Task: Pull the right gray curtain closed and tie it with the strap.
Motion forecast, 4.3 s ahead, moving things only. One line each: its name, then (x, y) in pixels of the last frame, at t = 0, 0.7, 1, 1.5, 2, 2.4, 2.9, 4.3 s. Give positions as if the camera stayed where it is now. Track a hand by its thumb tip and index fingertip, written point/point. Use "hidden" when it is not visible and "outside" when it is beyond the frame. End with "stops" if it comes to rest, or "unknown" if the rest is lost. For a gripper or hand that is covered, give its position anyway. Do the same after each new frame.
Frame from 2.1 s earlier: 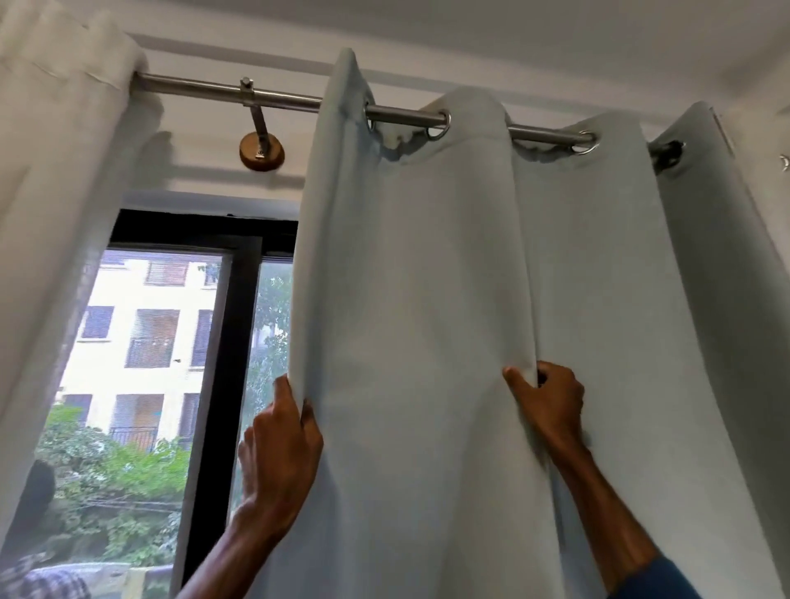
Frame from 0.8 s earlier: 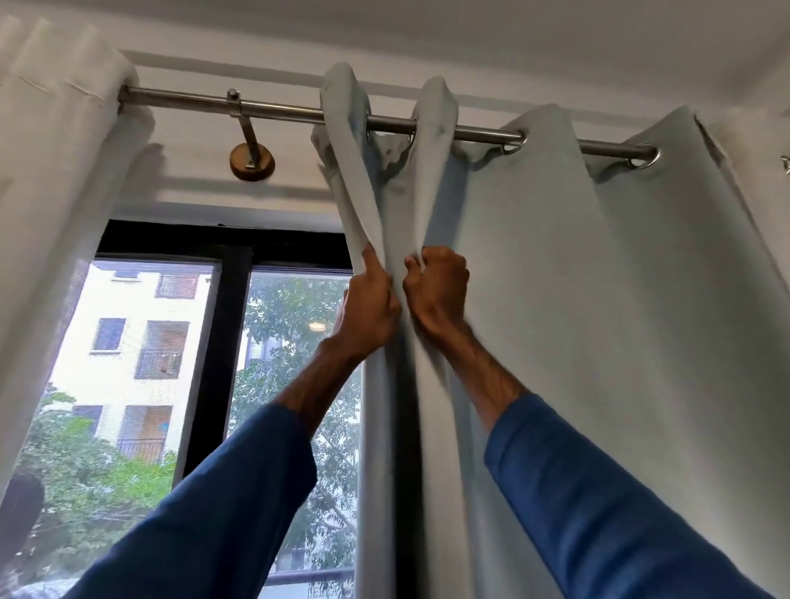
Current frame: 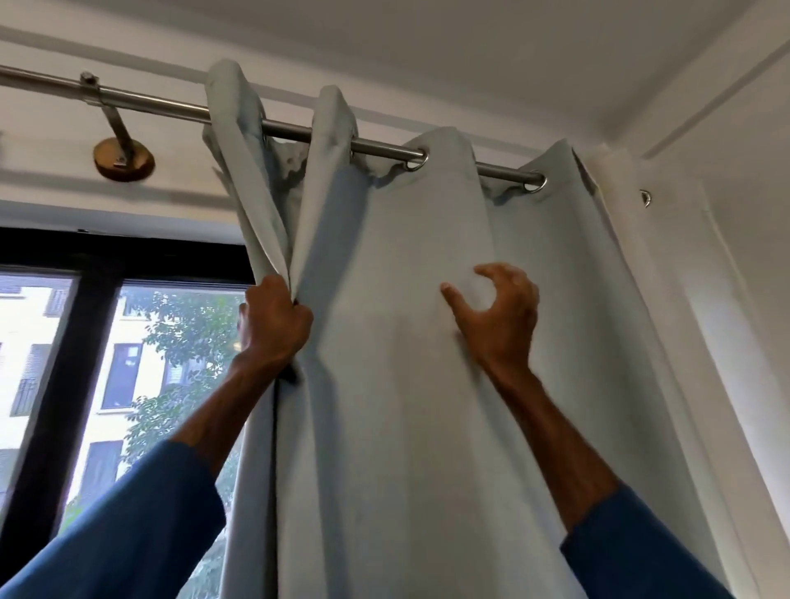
gray eyelet curtain: (426, 395) (387, 382) (393, 398) (395, 388) (380, 383) (315, 388) (322, 492) outside
left hand: (294, 306)/(277, 300) (296, 295)/(275, 304) (314, 275)/(293, 295) (313, 304)/(294, 304) (313, 300)/(294, 307) (297, 306)/(274, 314) (317, 519)/(320, 492) outside
right hand: (444, 285)/(473, 274) (330, 286)/(328, 295) (328, 294)/(326, 306) (426, 303)/(443, 291) (464, 290)/(469, 288) (321, 304)/(320, 305) (333, 500)/(315, 481) outside

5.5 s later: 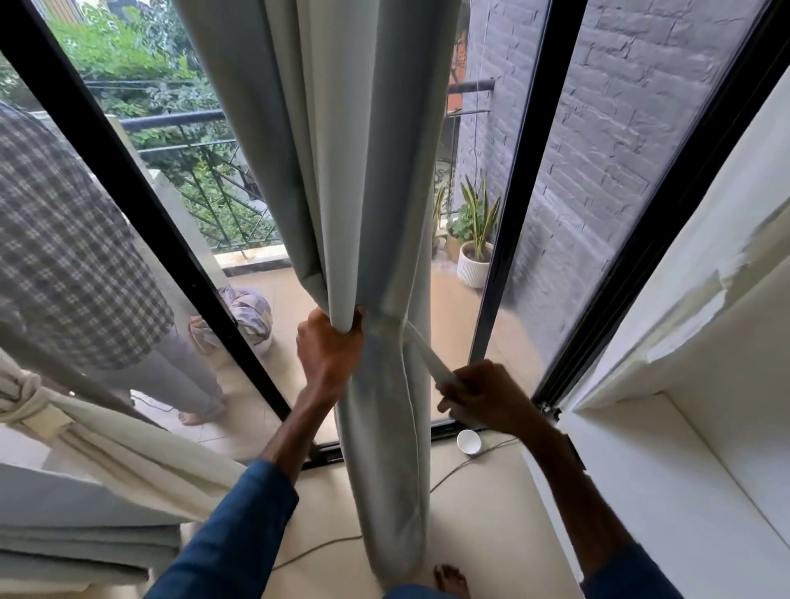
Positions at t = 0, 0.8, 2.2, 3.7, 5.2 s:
gray eyelet curtain: (368, 266) (378, 274) (356, 292) (366, 290) (373, 289)
gray fabric strap: (432, 361) (397, 364) (347, 366) (421, 319) (378, 371)
left hand: (361, 308)/(341, 320) (377, 345)/(366, 352) (363, 365)/(340, 356) (379, 349)/(373, 332) (381, 382)/(355, 353)
right hand: (441, 390)/(447, 407) (346, 409)/(340, 409) (372, 365)/(369, 335) (417, 325)/(404, 322) (383, 377)/(387, 365)

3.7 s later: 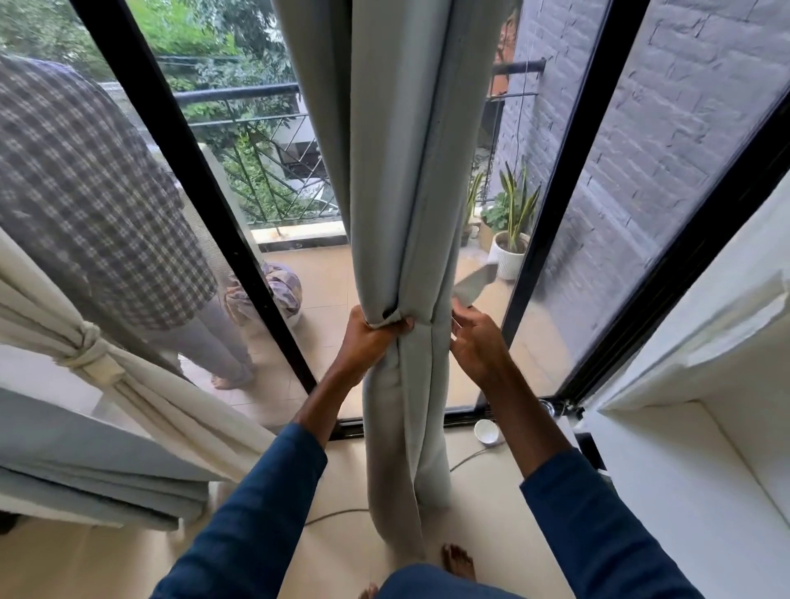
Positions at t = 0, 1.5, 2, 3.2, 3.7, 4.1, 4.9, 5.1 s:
gray eyelet curtain: (402, 266) (409, 264) (406, 253) (419, 254) (418, 258) (415, 257) (416, 245) (417, 229)
gray fabric strap: (454, 299) (411, 343) (409, 320) (412, 335) (411, 338) (411, 333) (421, 314) (421, 306)
left hand: (411, 325)/(406, 308) (410, 357)/(387, 325) (408, 333)/(399, 319) (405, 345)/(401, 327) (409, 347)/(403, 328) (408, 345)/(404, 330) (414, 349)/(410, 326) (433, 344)/(436, 324)
right hand: (450, 305)/(437, 301) (414, 351)/(419, 339) (410, 336)/(401, 305) (422, 332)/(423, 334) (411, 329)/(434, 342) (431, 316)/(415, 311) (447, 331)/(447, 321) (481, 340)/(477, 329)

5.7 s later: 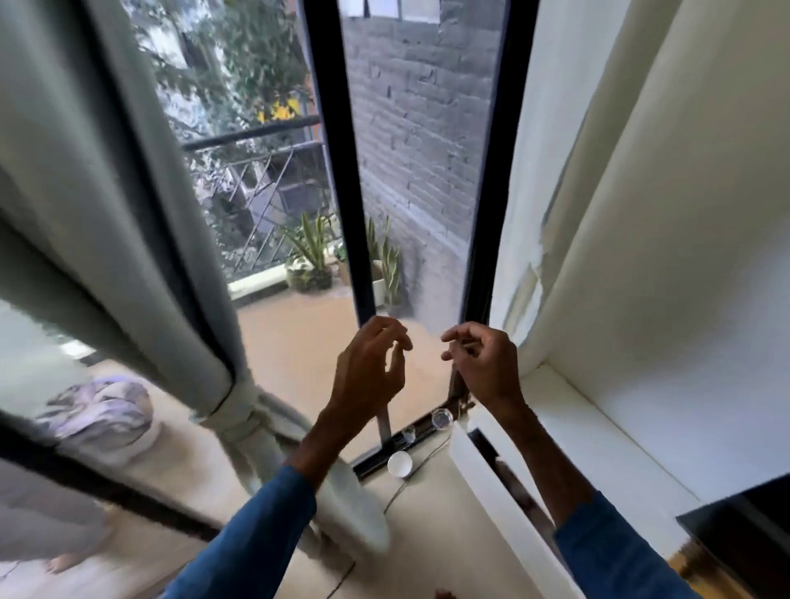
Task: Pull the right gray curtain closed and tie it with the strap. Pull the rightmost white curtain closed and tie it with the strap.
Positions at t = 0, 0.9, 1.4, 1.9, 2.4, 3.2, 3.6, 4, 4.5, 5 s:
sheer white curtain: (586, 185) (586, 185) outside outside outside outside hidden outside outside outside
left hand: (395, 347)/(406, 346) outside outside unknown
right hand: (459, 347)/(446, 342) outside outside outside unknown

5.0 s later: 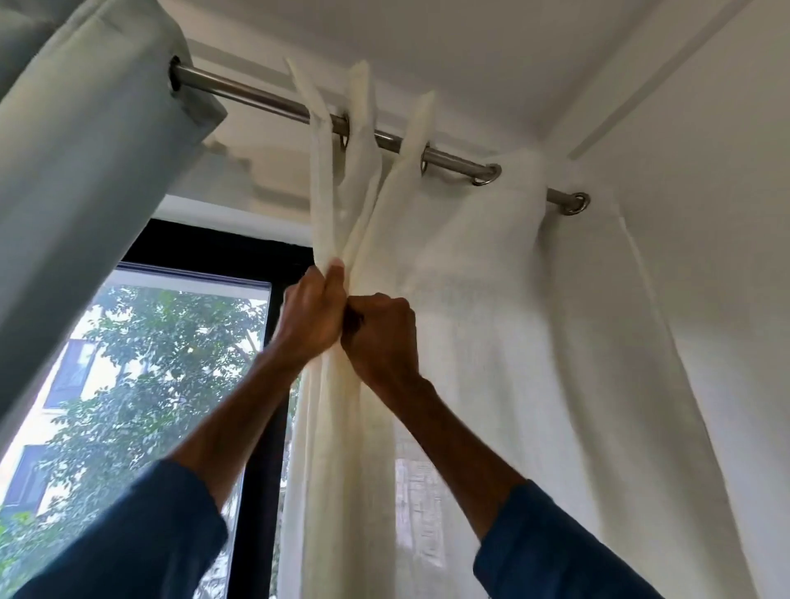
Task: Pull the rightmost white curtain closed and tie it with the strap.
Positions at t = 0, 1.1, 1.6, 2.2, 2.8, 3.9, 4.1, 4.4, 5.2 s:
sheer white curtain: (457, 383) (459, 398) (410, 420) (430, 427) (383, 416) outside outside outside outside
left hand: (339, 261)/(340, 290) (363, 302)/(355, 305) (374, 298)/(351, 276) (365, 327)/(361, 321) (366, 308)/(355, 306) outside outside outside outside
right hand: (344, 310)/(339, 334) (505, 313)/(512, 333) (387, 303)/(391, 328) (463, 318)/(475, 321) (384, 302)/(378, 303) outside outside outside unknown

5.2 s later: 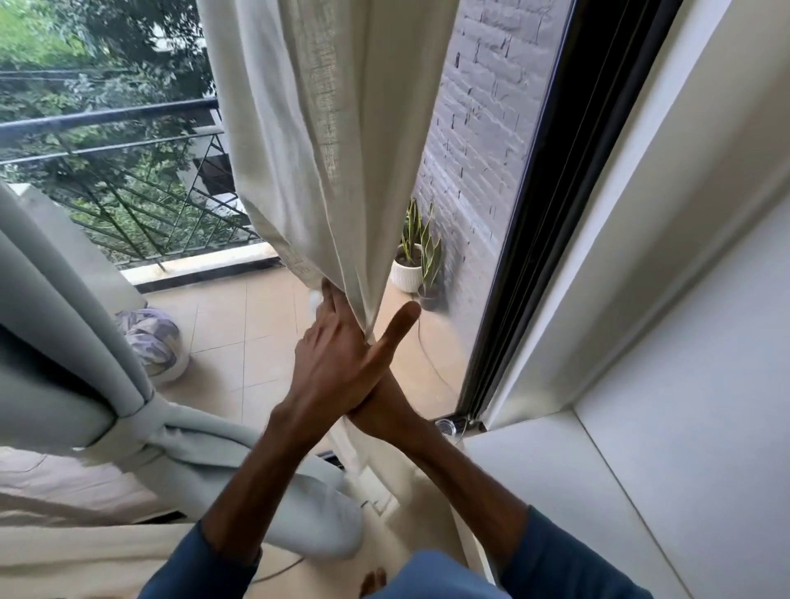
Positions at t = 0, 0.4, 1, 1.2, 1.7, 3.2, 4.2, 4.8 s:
sheer white curtain: (346, 222) (374, 242) (431, 247) (423, 249) (420, 245) (407, 243) (402, 237) (424, 245)
white fabric strap: (370, 484) (370, 484) (370, 484) (370, 484) (414, 379) (410, 357) (468, 362) (443, 289)
left hand: (406, 310)/(352, 291) (377, 324)/(376, 316) (447, 313)/(429, 308) (416, 296)/(404, 318) (419, 293)/(405, 310) (440, 287)/(395, 293) (371, 294)/(369, 299) (408, 331)/(408, 333)
right hand: (339, 358)/(333, 325) (372, 372)/(363, 345) (408, 378)/(404, 347) (408, 393)/(400, 340) (398, 349)/(401, 324) (409, 338)/(405, 347) (460, 362)/(455, 356) (438, 291)/(448, 298)

